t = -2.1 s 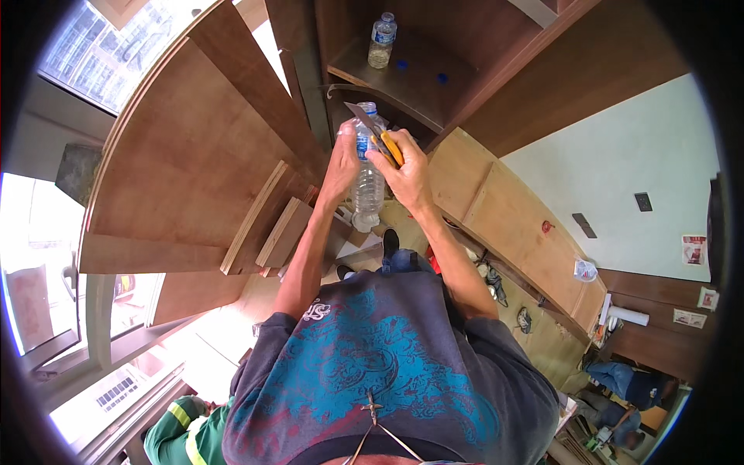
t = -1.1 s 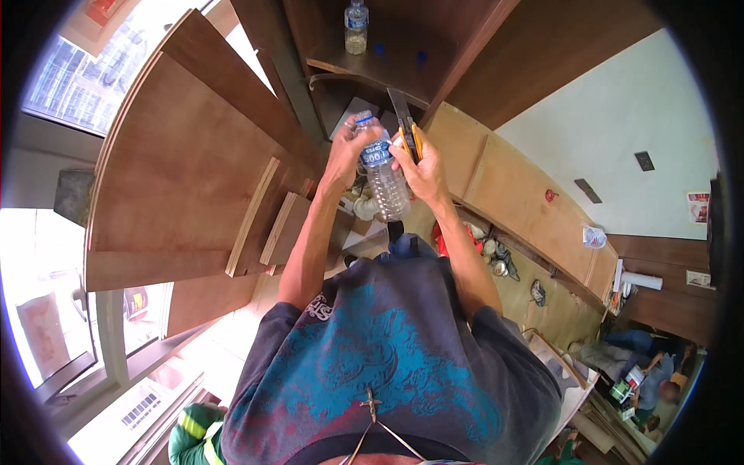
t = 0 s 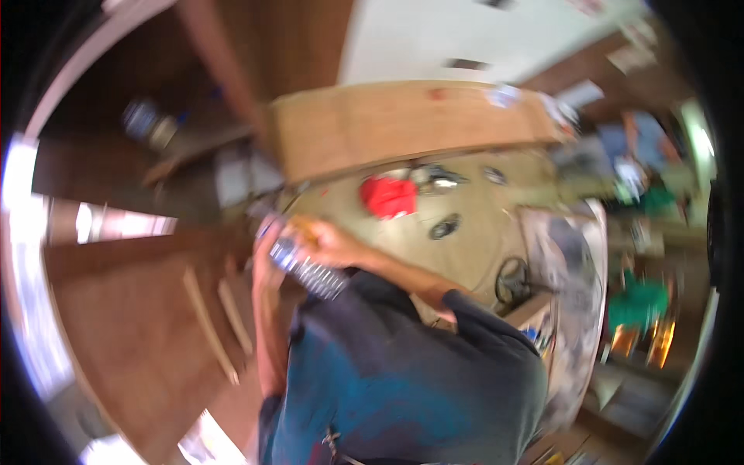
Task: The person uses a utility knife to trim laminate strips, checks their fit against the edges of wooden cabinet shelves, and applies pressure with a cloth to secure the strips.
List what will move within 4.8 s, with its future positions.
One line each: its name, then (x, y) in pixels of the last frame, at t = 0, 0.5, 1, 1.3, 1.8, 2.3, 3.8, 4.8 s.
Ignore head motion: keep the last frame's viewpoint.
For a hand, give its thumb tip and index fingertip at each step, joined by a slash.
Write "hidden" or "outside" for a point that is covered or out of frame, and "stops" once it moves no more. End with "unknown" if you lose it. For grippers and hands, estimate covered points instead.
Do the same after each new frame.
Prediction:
yellow utility knife: (298, 226) (338, 189) (379, 145) (444, 172) (456, 224) (426, 213) (335, 145) (317, 150)
empty clear plastic bottle: (308, 269) (334, 221) (321, 170) (326, 179) (336, 218) (350, 235) (321, 231) (311, 292)
blue plastic bottle label: (286, 252) (316, 200) (347, 161) (422, 185) (434, 234) hidden hidden hidden
left hand: (273, 224)/(278, 216) (315, 161)/(316, 170) (294, 133)/(297, 143) (307, 129)/(304, 136) (324, 169)/(320, 172) (344, 194)/(347, 186) (290, 231)/(307, 223) (280, 295)/(293, 286)
right hand: (298, 259)/(287, 233) (329, 203)/(333, 193) (366, 164)/(366, 151) (431, 184)/(436, 180) (443, 226)/(444, 233) (414, 212)/(412, 215) (336, 152)/(337, 146) (223, 97)/(221, 94)

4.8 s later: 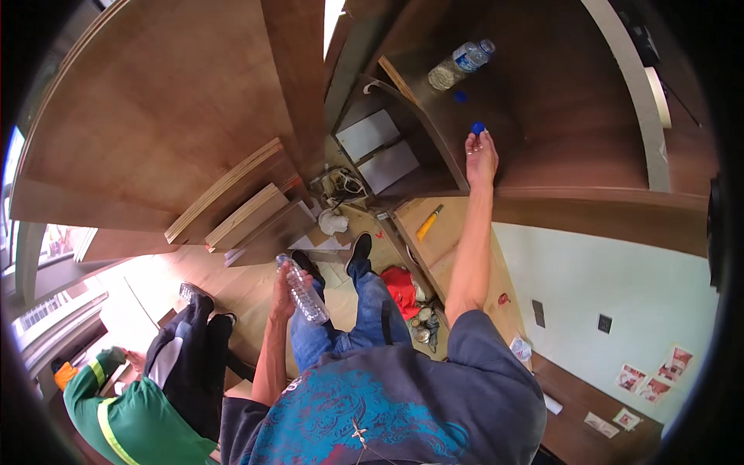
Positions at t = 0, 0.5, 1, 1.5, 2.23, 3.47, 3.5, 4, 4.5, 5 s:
empty clear plastic bottle: (303, 293) (302, 269) (310, 293) (335, 266) (338, 250) (347, 242) (348, 242) (344, 232) (385, 167) (414, 161)
left hand: (284, 262)/(298, 269) (286, 238)/(298, 242) (296, 271)/(304, 278) (326, 256)/(330, 263) (332, 243)/(334, 248) (339, 234)/(342, 239) (338, 234)/(342, 239) (326, 236)/(336, 236) (328, 235)/(335, 237) (343, 227)/(347, 229)
right hand: (482, 133)/(482, 128) (433, 140)/(437, 133) (360, 266)/(364, 259) (341, 196)/(341, 195) (327, 194)/(330, 188) (336, 190)/(341, 192) (336, 188)/(342, 190) (346, 240)/(351, 232) (387, 175)/(393, 172) (423, 165)/(424, 155)

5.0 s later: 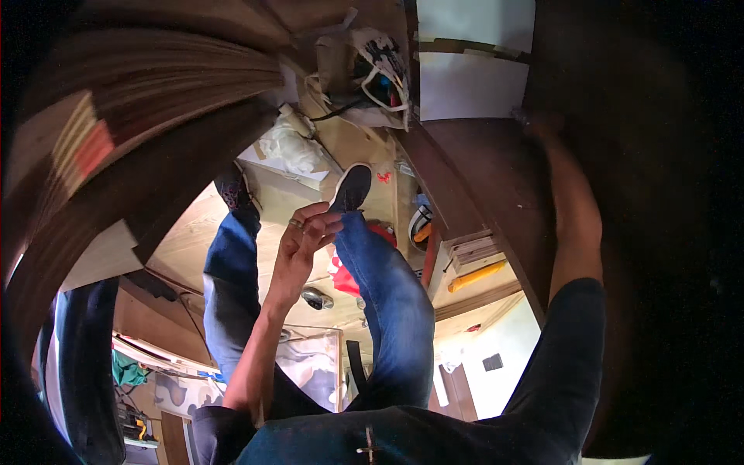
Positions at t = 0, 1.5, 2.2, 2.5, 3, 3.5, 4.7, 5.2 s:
yellow utility knife: (477, 274) (477, 274) (477, 274) (477, 274) (477, 274) (444, 269) hidden hidden
empty clear plastic bottle: (525, 120) (547, 138) (547, 138) (547, 138) (547, 138) (547, 138) hidden hidden
crumpled white cloth: (289, 148) (289, 148) (289, 148) (274, 175) (350, 88) stops
left hand: (316, 218)/(326, 207) (305, 220)/(313, 206) (209, 335)/(207, 324) (215, 332)/(214, 322) (216, 314)/(217, 309) (247, 317)/(248, 304) unknown
right hand: (523, 123)/(533, 110) (474, 85)/(489, 74) (312, 153)/(320, 152) (302, 153)/(313, 142) (446, 258)/(469, 251) (445, 260)/(443, 259) unknown

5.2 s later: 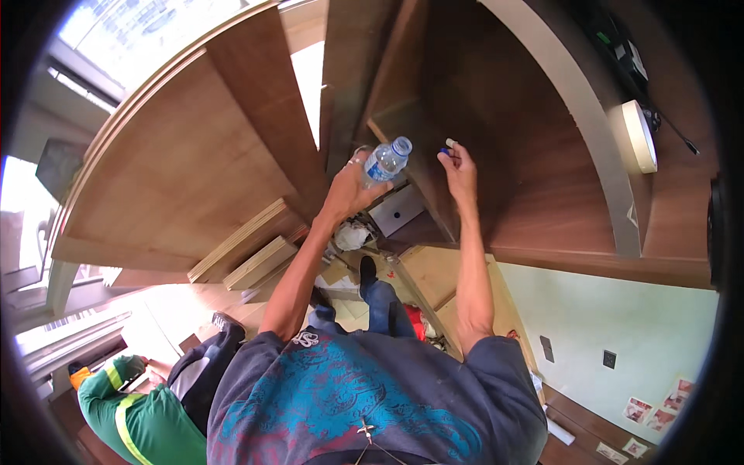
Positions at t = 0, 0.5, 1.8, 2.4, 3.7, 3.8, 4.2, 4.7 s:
blue-labeled bottle with yellowish liquid: (382, 164) (376, 248) (380, 274) (374, 280) (356, 298) (349, 298) (368, 299) (360, 294)
blue bottle cap: (445, 151) (370, 268) (342, 310) (342, 313) (337, 321) (334, 320) (357, 327) (352, 317)
left hand: (388, 187)/(375, 160) (347, 288)/(344, 255) (335, 324)/(331, 292) (337, 324)/(333, 292) (339, 324)/(332, 299) (339, 324)/(332, 298) (355, 320)/(352, 295) (354, 318)/(345, 287)
right hand: (438, 157)/(445, 144) (378, 272)/(374, 252) (360, 307)/(357, 290) (359, 303)/(367, 294) (356, 307)/(364, 297) (356, 307)/(364, 297) (376, 306)/(384, 300) (373, 290)/(378, 286)

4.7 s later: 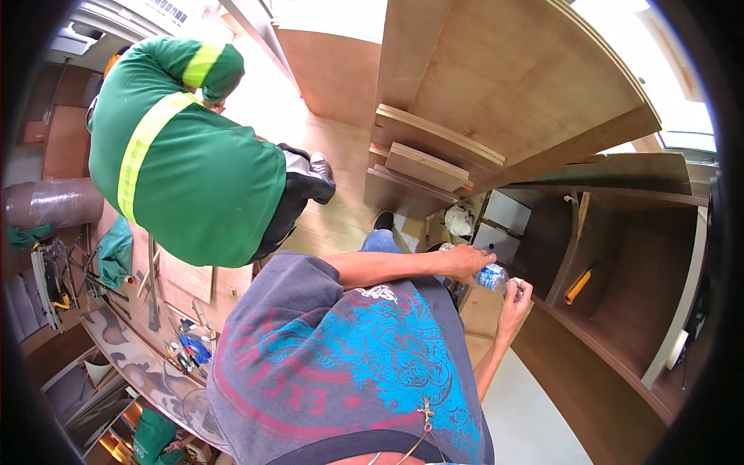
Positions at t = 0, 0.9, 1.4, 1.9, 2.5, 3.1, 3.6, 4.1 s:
yellow utility knife: (579, 284) (579, 284) (579, 284) (581, 281) (590, 269) (591, 252) (589, 243) (595, 236)
blue-labeled bottle with yellowish liquid: (485, 273) (548, 278) (611, 254) stops
blue bottle cap: (515, 287) (578, 285) (630, 262) stops
brown laminate edge strip: (574, 212) (574, 212) (574, 212) (572, 223) (556, 219) (555, 223) (553, 227) (550, 229)
left hand: (469, 283)/(490, 260) (529, 293)/(547, 258) (557, 247)/(549, 229) (573, 231)/(560, 223) (560, 233)/(556, 233) (555, 237)/(554, 234) (554, 243)/(553, 238) (552, 247)/(551, 242)
right hand: (512, 283)/(512, 284) (507, 274)/(534, 267) (595, 245)/(605, 253) (569, 283)/(581, 289) (582, 280)/(582, 275) (590, 268)/(591, 260) (589, 257)/(587, 251) (599, 253)/(595, 246)

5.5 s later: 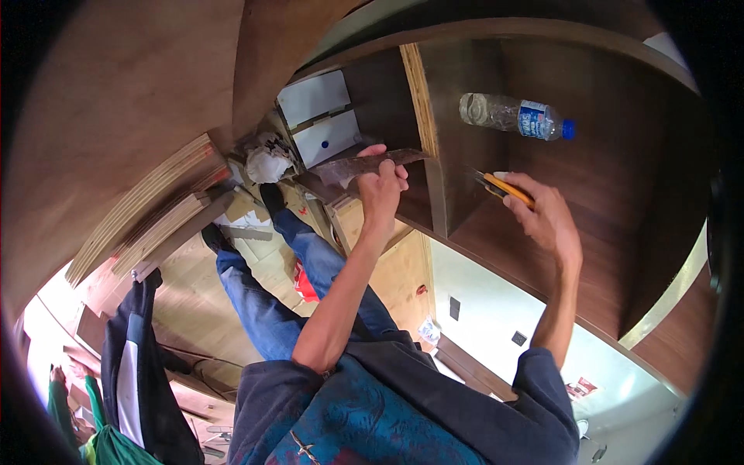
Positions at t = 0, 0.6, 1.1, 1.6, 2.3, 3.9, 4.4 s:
yellow utility knife: (502, 188) (469, 184) (472, 177) (491, 194) (483, 173) (481, 180) (481, 180)
blue-labeled bottle with yellowish liquid: (515, 117) (515, 117) (515, 117) (519, 113) (535, 128) (388, 227) (331, 268)
blue bottle cap: (568, 129) (568, 129) (568, 129) (565, 129) (597, 153) (496, 265) (435, 325)
brown laminate edge strip: (366, 164) (429, 134) stops
left hand: (389, 161)/(384, 147) (408, 175)/(388, 156) (444, 128)/(442, 111) (505, 133)/(515, 89) (514, 159)/(525, 101) (352, 233)/(397, 192) (317, 285)/(322, 250)
right hand: (507, 201)/(503, 182) (464, 194)/(470, 185) (463, 182)/(476, 176) (490, 200)/(483, 190) (476, 182)/(502, 174) (440, 242)/(442, 224) (391, 294)/(396, 272)

